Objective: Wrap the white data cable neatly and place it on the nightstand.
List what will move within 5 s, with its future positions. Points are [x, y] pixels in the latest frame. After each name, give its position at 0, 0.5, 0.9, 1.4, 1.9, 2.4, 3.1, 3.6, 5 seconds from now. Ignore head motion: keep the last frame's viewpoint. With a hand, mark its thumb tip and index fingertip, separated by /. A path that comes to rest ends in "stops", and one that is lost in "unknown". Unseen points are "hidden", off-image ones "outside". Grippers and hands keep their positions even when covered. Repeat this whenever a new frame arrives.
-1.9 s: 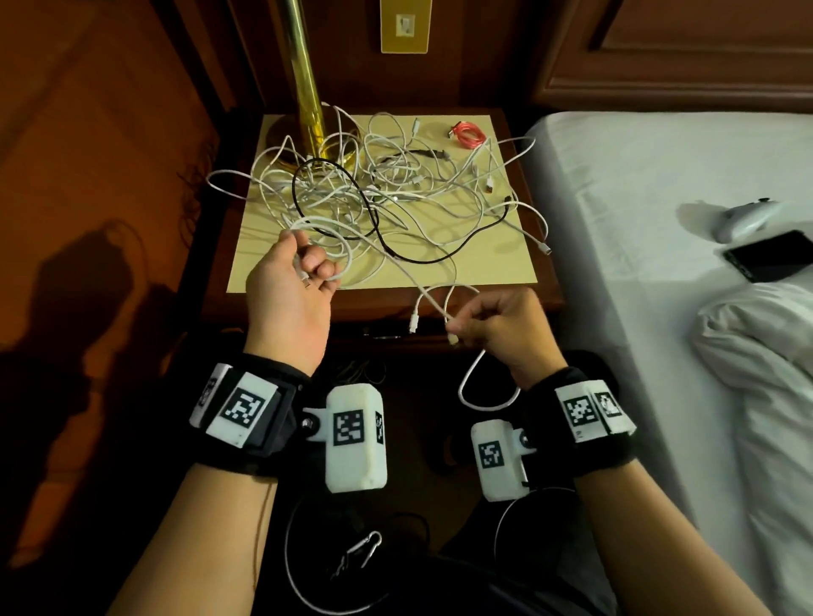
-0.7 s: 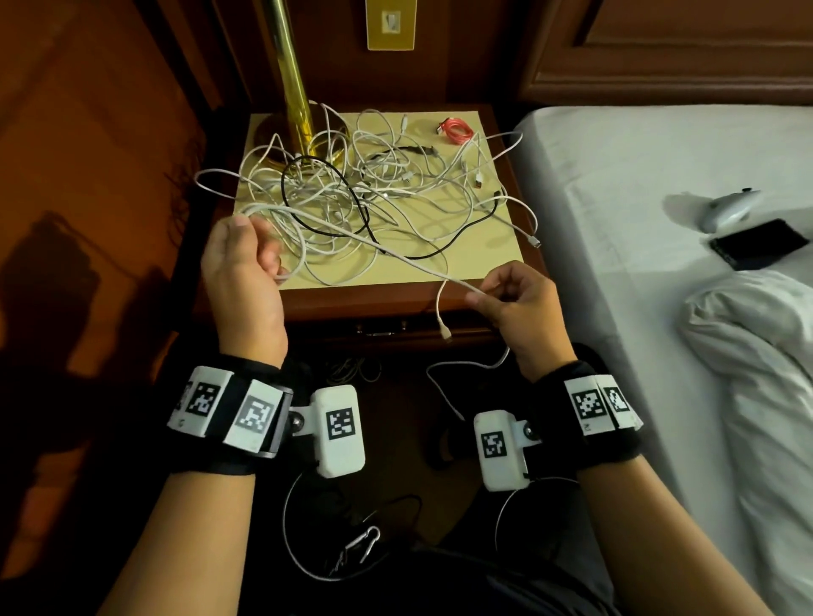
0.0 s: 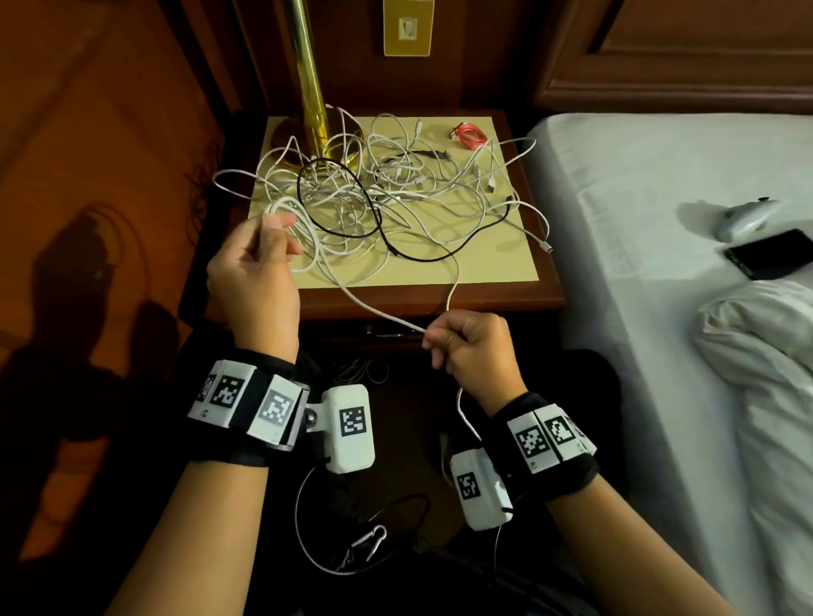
white data cable: [302, 239] [306, 246] [375, 270] [432, 273] [391, 252] [371, 245] [429, 300] [399, 282] [412, 309]
left hand: [273, 218]/[295, 214] [295, 218]/[299, 205] [367, 246]/[378, 244] [402, 264]/[427, 288] [355, 221]/[367, 240] [338, 223]/[365, 234] [418, 270]/[439, 300] [376, 253]/[379, 280] [400, 281]/[403, 299]
right hand: [431, 328]/[425, 346] [466, 301]/[468, 326] [470, 306]/[482, 335] [489, 230]/[488, 264] [483, 308]/[493, 319] [431, 347]/[441, 367] [474, 261]/[470, 295] [470, 307]/[471, 315] [468, 315]/[473, 322]

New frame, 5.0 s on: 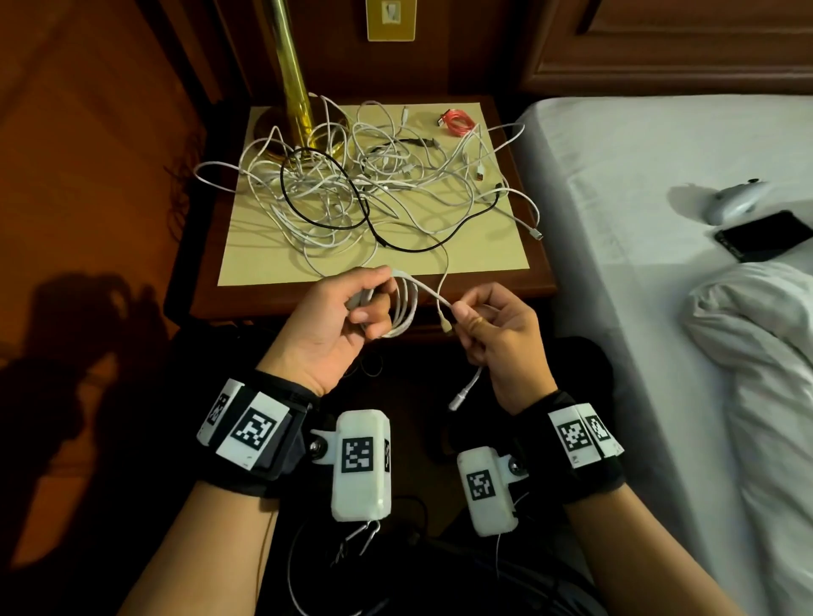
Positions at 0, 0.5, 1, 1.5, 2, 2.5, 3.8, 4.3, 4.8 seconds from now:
white data cable: [399, 300] [406, 287] [408, 283] [420, 284] [410, 283] [404, 304] [402, 332] [406, 335] [408, 340]
left hand: [385, 272]/[388, 290] [386, 260]/[386, 285] [390, 265]/[394, 292] [392, 268]/[410, 292] [391, 271]/[412, 275] [390, 275]/[409, 294] [404, 291]/[430, 291] [407, 292]/[420, 312] [404, 289]/[405, 309]
right hand: [456, 304]/[462, 312] [427, 315]/[434, 313] [433, 288]/[423, 297] [433, 298]/[437, 300] [427, 299]/[421, 303] [418, 301]/[429, 270] [424, 312]/[433, 311] [432, 303]/[439, 301] [427, 328]/[410, 329]

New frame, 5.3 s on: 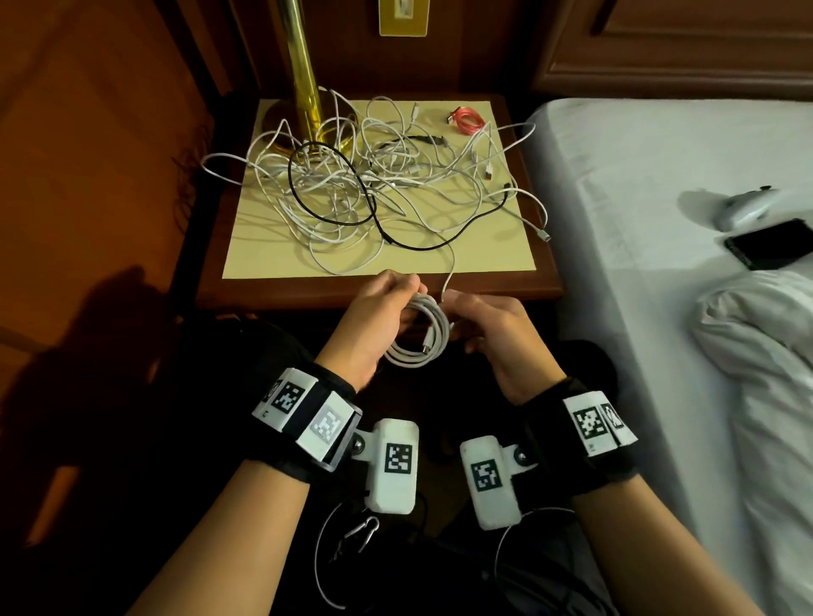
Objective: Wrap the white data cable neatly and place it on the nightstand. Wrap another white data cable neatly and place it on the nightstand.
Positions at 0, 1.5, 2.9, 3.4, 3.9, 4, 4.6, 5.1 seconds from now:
white data cable: [419, 331] [487, 93] [441, 110] stops
white data cable: hidden hidden [421, 215] [405, 50] outside [450, 10] outside outside
left hand: [416, 277]/[424, 292] [339, 222]/[288, 214] [338, 224]/[287, 213] [312, 200]/[272, 201] [408, 85]/[415, 92] [396, 91]/[403, 127] outside outside
right hand: [444, 295]/[433, 314] [499, 97]/[508, 93] [422, 220]/[432, 226] [447, 67]/[449, 84] outside outside [415, 83]/[433, 126] outside

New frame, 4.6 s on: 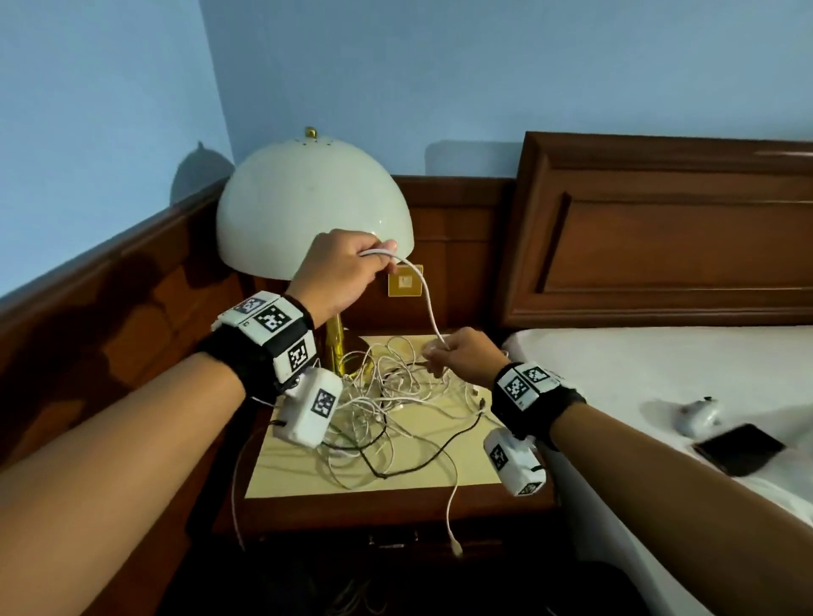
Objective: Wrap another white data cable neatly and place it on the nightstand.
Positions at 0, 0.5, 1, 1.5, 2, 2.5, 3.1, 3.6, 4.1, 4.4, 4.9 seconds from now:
white data cable: [422, 279] [392, 226] [376, 187] [319, 227] [422, 108] [390, 335] [296, 224] [305, 218] [316, 343] [325, 332] [355, 279]
left hand: [396, 238]/[399, 270] [359, 212]/[344, 231] [286, 164]/[307, 177] [162, 131]/[177, 130] [327, 180]/[336, 196] [403, 349]/[390, 376] [185, 139]/[202, 182] [154, 212]/[186, 228] [183, 291]/[203, 302] [165, 308]/[194, 308] [365, 303]/[358, 296]
right hand: [416, 352]/[430, 376] [451, 280]/[450, 293] [423, 258]/[413, 265] [448, 344]/[452, 359] [404, 262]/[403, 279] [412, 342]/[416, 368] [412, 328]/[415, 338] [427, 292]/[412, 289] [468, 437]/[478, 449] [493, 451]/[490, 464] [402, 354]/[402, 358]

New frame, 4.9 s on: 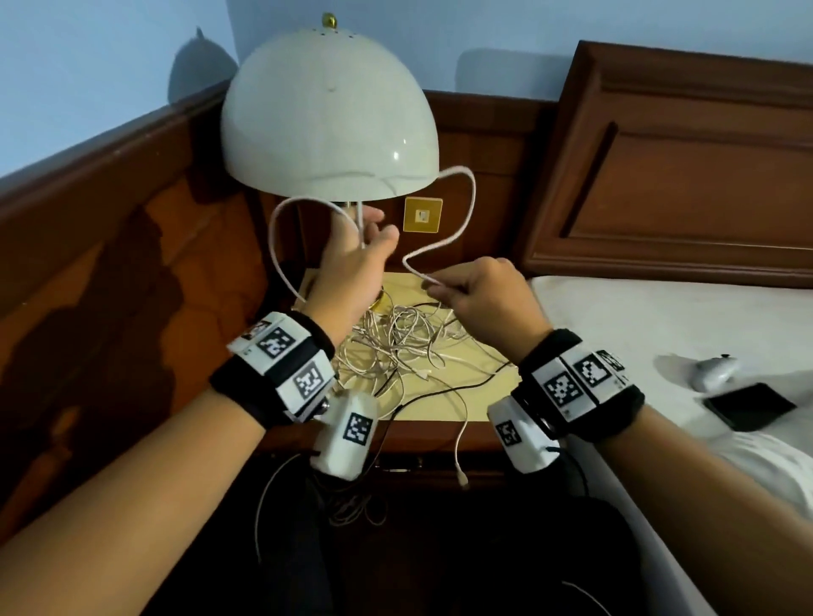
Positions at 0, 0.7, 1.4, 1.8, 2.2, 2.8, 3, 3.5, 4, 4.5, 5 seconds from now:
white data cable: [381, 197] [398, 255] [301, 132] [278, 110] [288, 198] [410, 405] [422, 455] [480, 553] [429, 446] [432, 443] [411, 475]
left hand: [392, 225]/[383, 217] [405, 239]/[385, 264] outside outside [233, 117]/[222, 135] [398, 331]/[409, 364] [419, 400]/[418, 430] [462, 471]/[462, 532] [353, 421]/[366, 439] [334, 410]/[331, 442] [374, 389]/[393, 413]
right hand: [428, 285]/[426, 289] [446, 312]/[454, 323] [402, 284]/[397, 294] [429, 231]/[421, 245] [425, 215]/[417, 212] [502, 426]/[478, 431] [504, 487]/[474, 451] [427, 513]/[410, 475] [492, 499]/[507, 500] [526, 458]/[533, 474] [451, 494]/[459, 506]

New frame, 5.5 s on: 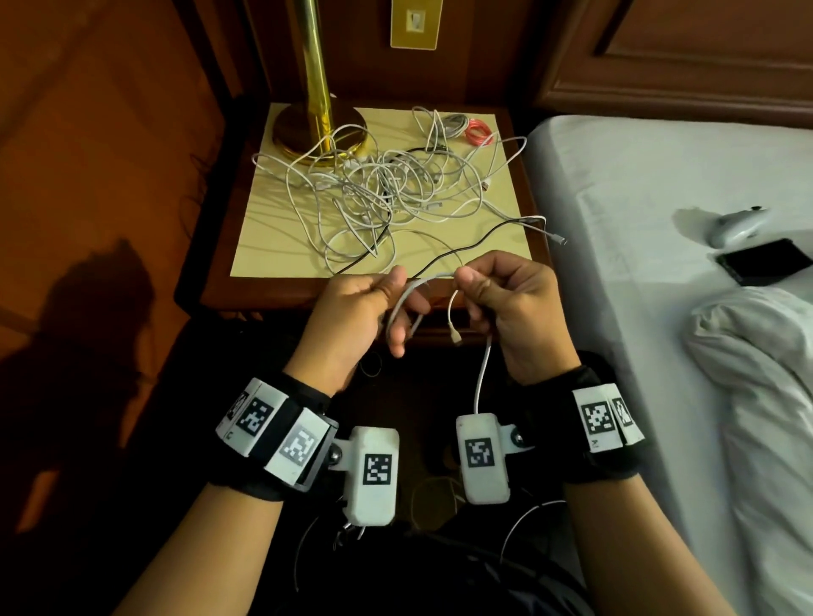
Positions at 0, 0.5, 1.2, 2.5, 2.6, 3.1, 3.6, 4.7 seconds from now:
white data cable: [413, 290] [373, 254] [370, 243] [396, 244] [404, 240] [393, 259] [393, 237] [420, 250]
left hand: [401, 266]/[420, 308] [335, 220]/[344, 253] [336, 170]/[360, 190] [386, 194]/[414, 219] [394, 200]/[422, 227] [375, 197]/[396, 233] [370, 191]/[345, 224] [455, 292]/[442, 255]
right hand: [458, 269]/[463, 283] [445, 302]/[461, 305] [391, 284]/[411, 293] [421, 231]/[413, 215] [433, 219]/[441, 206] [416, 204]/[421, 233] [440, 242]/[434, 251] [422, 236]/[447, 265]

